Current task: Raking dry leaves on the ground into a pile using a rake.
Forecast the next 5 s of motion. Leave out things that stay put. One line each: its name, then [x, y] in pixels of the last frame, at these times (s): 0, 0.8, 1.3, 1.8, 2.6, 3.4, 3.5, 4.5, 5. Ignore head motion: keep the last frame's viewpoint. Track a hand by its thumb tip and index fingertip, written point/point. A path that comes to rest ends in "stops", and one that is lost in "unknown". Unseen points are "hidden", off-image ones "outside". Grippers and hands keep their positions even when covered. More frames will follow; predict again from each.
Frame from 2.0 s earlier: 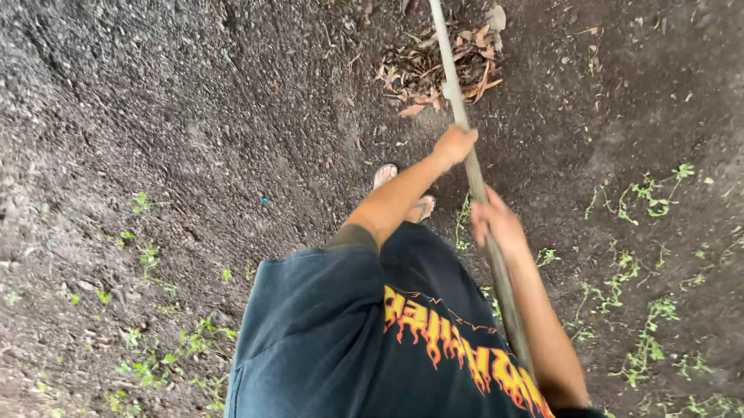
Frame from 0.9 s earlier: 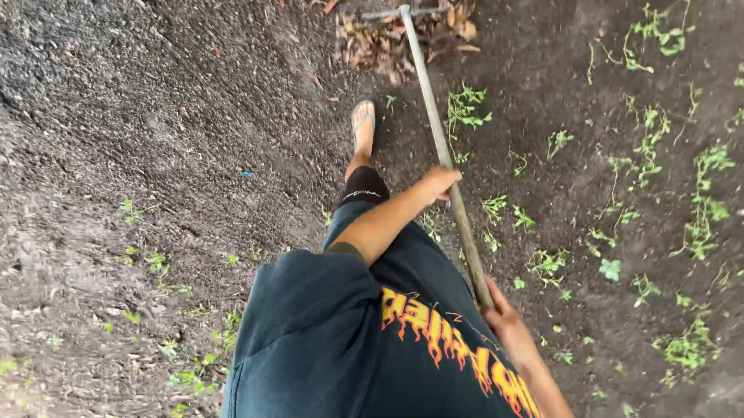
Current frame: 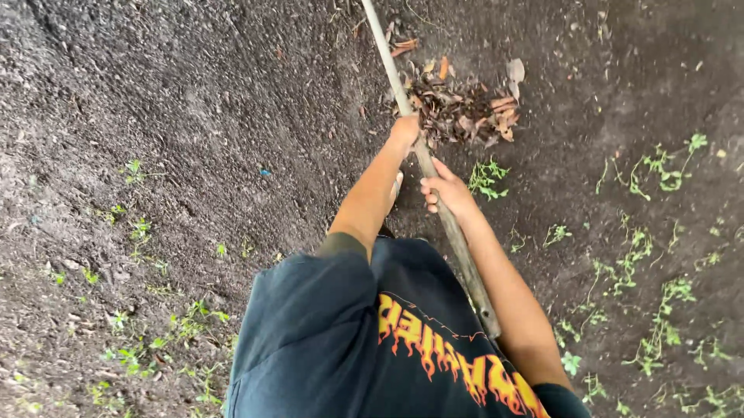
rake with long wooden handle: [406, 110] [484, 237] [523, 254] [532, 226] [489, 346] [445, 281] [433, 272] [473, 401] [485, 399]
small clump of dry brown leaves: [456, 107] [468, 131] [498, 175] [498, 175] [487, 238] [464, 242] [464, 242] [464, 251] [460, 262]
left hand: [418, 108]/[424, 118] [499, 248]/[491, 257] [526, 270]/[517, 268] [528, 240]/[514, 236] [486, 341]/[471, 327] [456, 275]/[453, 278] [445, 263]/[440, 269] [487, 405]/[474, 407] [489, 398]/[472, 378]
right hand: [425, 181]/[432, 157] [529, 381]/[530, 350] [533, 407]/[538, 376] [525, 309]/[530, 284] outside [471, 407]/[475, 367] [462, 386]/[466, 349] outside outside

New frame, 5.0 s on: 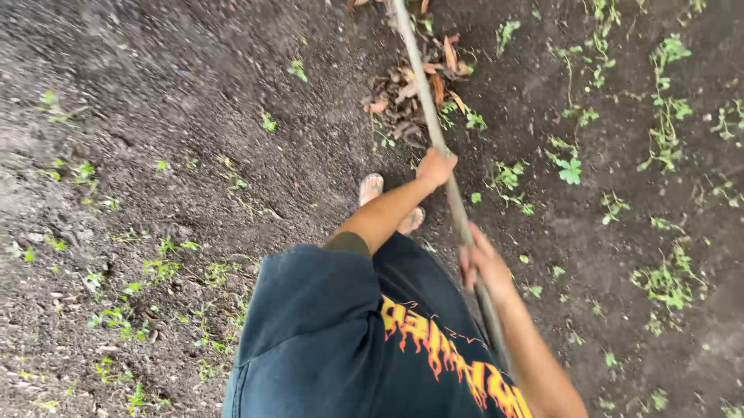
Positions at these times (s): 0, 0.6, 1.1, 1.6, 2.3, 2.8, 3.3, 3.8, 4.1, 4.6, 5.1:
rake with long wooden handle: [438, 139] [424, 123] [439, 210] [460, 307] [395, 202] [404, 219] [458, 319] [476, 323] [486, 260] [488, 309] [489, 385]
small clump of dry brown leaves: [416, 93] [416, 93] [416, 93] [441, 192] [426, 180] [426, 180] [444, 240] [459, 289] [459, 289] [459, 289] [464, 296]
left hand: [454, 156]/[435, 155] [447, 142]/[439, 153] [454, 224]/[450, 221] [470, 318]/[459, 314] [411, 201]/[405, 204] [425, 218]/[415, 226] [474, 326]/[469, 328] [487, 324]/[481, 327] [497, 274]/[498, 281] [498, 309]/[494, 313] [496, 380]/[494, 377]
right hand: [469, 251]/[469, 224] [439, 204]/[441, 186] [460, 325]/[460, 301] outside [416, 289]/[418, 260] [424, 302]/[427, 276] outside/[491, 417] outside/[493, 408] [494, 318]/[490, 300] [501, 396]/[500, 367] outside

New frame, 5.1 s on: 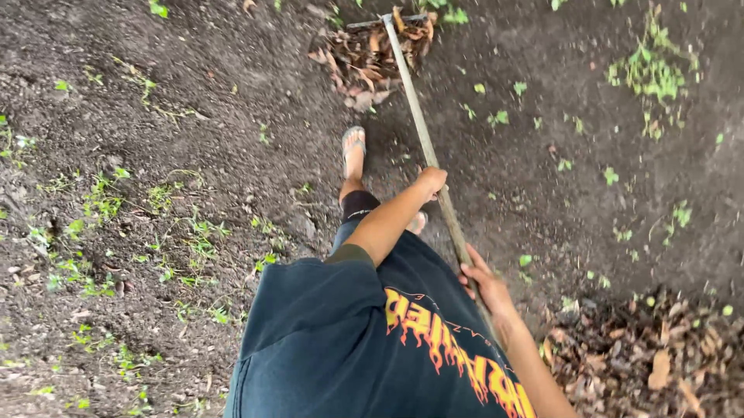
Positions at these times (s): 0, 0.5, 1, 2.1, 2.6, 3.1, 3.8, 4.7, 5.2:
rake with long wooden handle: [431, 160] [434, 196] [356, 117] [466, 238] [462, 135] [466, 132] [500, 249] [398, 67] [391, 97]
small clump of dry brown leaves: [372, 60] [381, 85] [381, 85] [417, 134] [415, 119] [415, 119] [422, 142] stops
left hand: [448, 170]/[450, 173] [451, 207]/[450, 209] [386, 131]/[392, 139] [484, 246]/[482, 246] [477, 138]/[477, 146] [479, 143]/[462, 148] [512, 251]/[496, 250] [426, 83]/[421, 91] [426, 124]/[396, 117]
right hand: [464, 267]/[465, 246] [471, 332]/[470, 296] [379, 182]/[378, 157] [536, 380]/[528, 351] [490, 227]/[486, 202] [497, 225]/[494, 206] outside/[578, 393] [432, 130]/[428, 132] [453, 204]/[450, 205]

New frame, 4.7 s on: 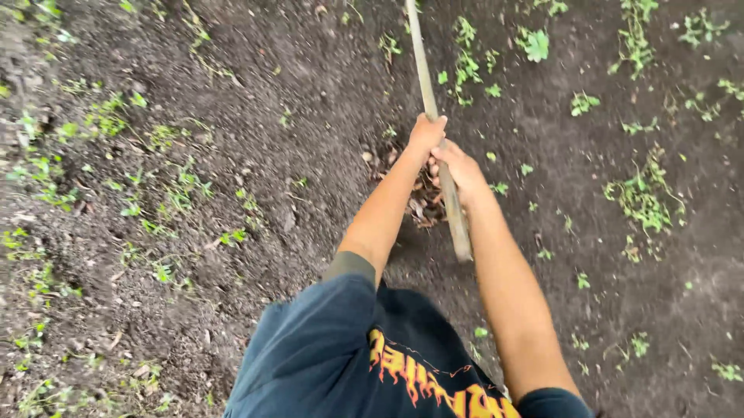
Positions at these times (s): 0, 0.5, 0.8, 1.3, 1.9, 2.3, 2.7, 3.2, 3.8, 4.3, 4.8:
rake with long wooden handle: [425, 87] [411, 111] [417, 166] [441, 284] [425, 361] [417, 398] outside outside [488, 376] [505, 363] outside
small clump of dry brown leaves: [421, 186] [421, 186] [421, 186] [421, 186] [418, 260] [414, 281] [431, 330] [447, 368] [458, 328] [458, 328] [459, 352]
left hand: [445, 116]/[438, 123] [432, 151]/[408, 137] [437, 184]/[411, 167] [457, 286]/[444, 277] [446, 355]/[442, 361] [437, 392]/[431, 401] outside outside [494, 360]/[493, 369] [513, 373]/[498, 359] outside
right hand: [435, 145]/[431, 146] [431, 220]/[427, 222] [448, 288]/[435, 282] [464, 362]/[456, 357] outside/[442, 416] outside outside outside outside outside outside

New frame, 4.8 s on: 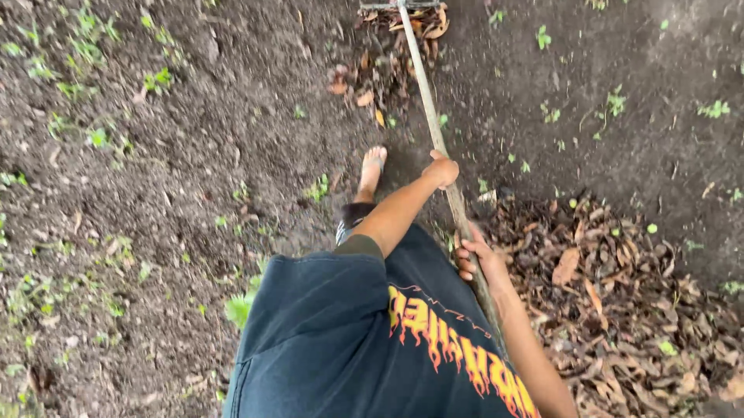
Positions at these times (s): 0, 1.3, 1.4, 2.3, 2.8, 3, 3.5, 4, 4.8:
rake with long wooden handle: [439, 145] [325, 86] [326, 81] [424, 230] [435, 267] [425, 236] [419, 193] [442, 262] [480, 267]
small clump of dry brown leaves: [386, 64] [382, 96] [382, 96] [393, 126] [400, 132] [400, 132] [400, 132] [402, 132] [419, 168]
left hand: [456, 165]/[438, 167] [352, 94]/[359, 104] [355, 91]/[362, 101] [440, 223]/[439, 230] [448, 260]/[438, 261] [441, 232]/[432, 233] [436, 206]/[426, 209] [462, 272]/[450, 274] [487, 272]/[480, 275]
right hand: [466, 244]/[464, 220] [350, 153]/[351, 129] [353, 144]/[358, 121] [482, 355]/[471, 326] outside/[488, 390] [470, 396]/[471, 354] [428, 268]/[429, 244] [461, 388]/[468, 356] [487, 399]/[496, 359]

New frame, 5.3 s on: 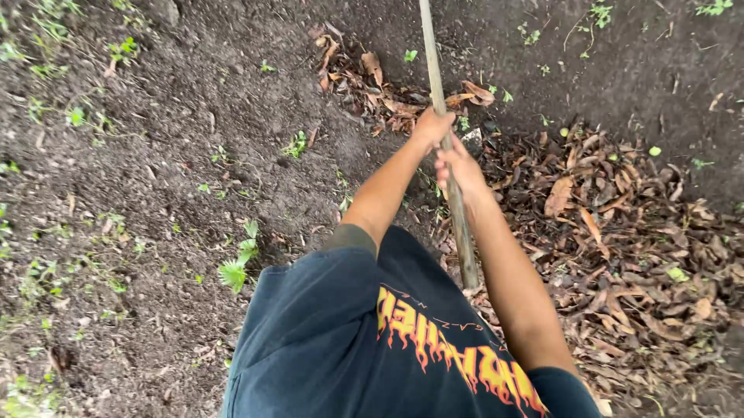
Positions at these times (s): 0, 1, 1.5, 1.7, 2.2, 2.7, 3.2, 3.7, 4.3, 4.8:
rake with long wooden handle: [436, 87] [488, 254] [399, 155] [380, 140] [436, 210] [496, 287] [502, 274] [493, 257] [525, 345] [510, 358]
small clump of dry brown leaves: [389, 93] [399, 118] [366, 96] [366, 96] [366, 96] [426, 186] [439, 212] [439, 212] [460, 256] [455, 274]
left hand: [453, 116]/[442, 118] [499, 257]/[487, 258] [417, 151]/[407, 149] [402, 144]/[391, 147] [455, 205]/[439, 208] [516, 287]/[505, 283] [515, 268]/[502, 274] [512, 262]/[491, 252] [533, 330]/[514, 323] [516, 342]/[507, 344]
right hand: [438, 154]/[442, 131] outside/[527, 385] [439, 249]/[432, 228] [414, 219]/[410, 197] [485, 301]/[475, 283] [576, 416]/[572, 385] [556, 414]/[544, 390] [518, 356]/[520, 331] outside outside

